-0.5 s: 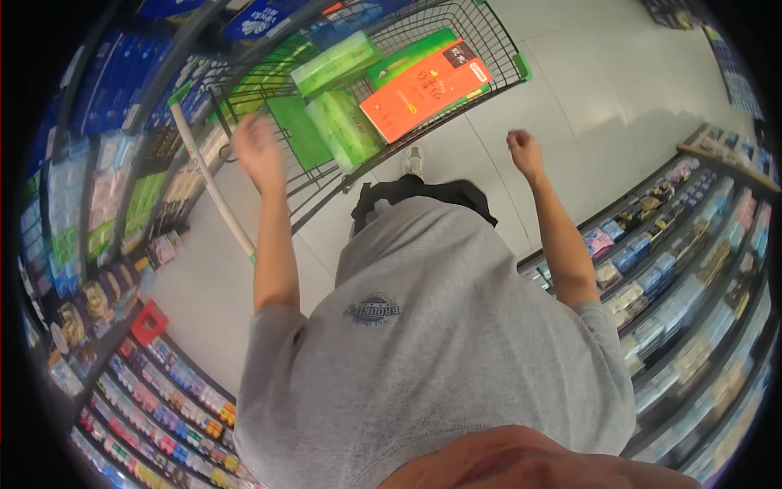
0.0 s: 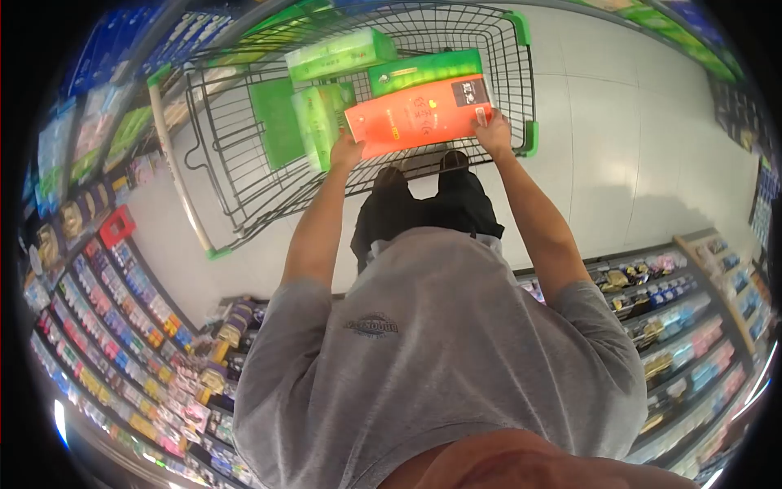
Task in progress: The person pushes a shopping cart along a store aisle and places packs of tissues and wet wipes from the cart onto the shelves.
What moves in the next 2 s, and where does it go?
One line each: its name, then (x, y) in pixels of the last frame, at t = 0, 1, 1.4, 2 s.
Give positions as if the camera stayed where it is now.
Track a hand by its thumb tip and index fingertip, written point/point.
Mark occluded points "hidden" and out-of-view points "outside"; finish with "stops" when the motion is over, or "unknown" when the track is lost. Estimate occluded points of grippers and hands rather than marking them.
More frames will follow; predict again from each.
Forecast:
orange tissue pack: (419, 116) (409, 115) (404, 135) (394, 156)
left hand: (365, 140)/(355, 139) (352, 115)/(352, 113) (323, 164)/(325, 150) (312, 185)/(315, 164)
right hand: (471, 121)/(490, 111) (462, 106)/(471, 103) (486, 129)/(491, 120) (470, 160)/(474, 147)

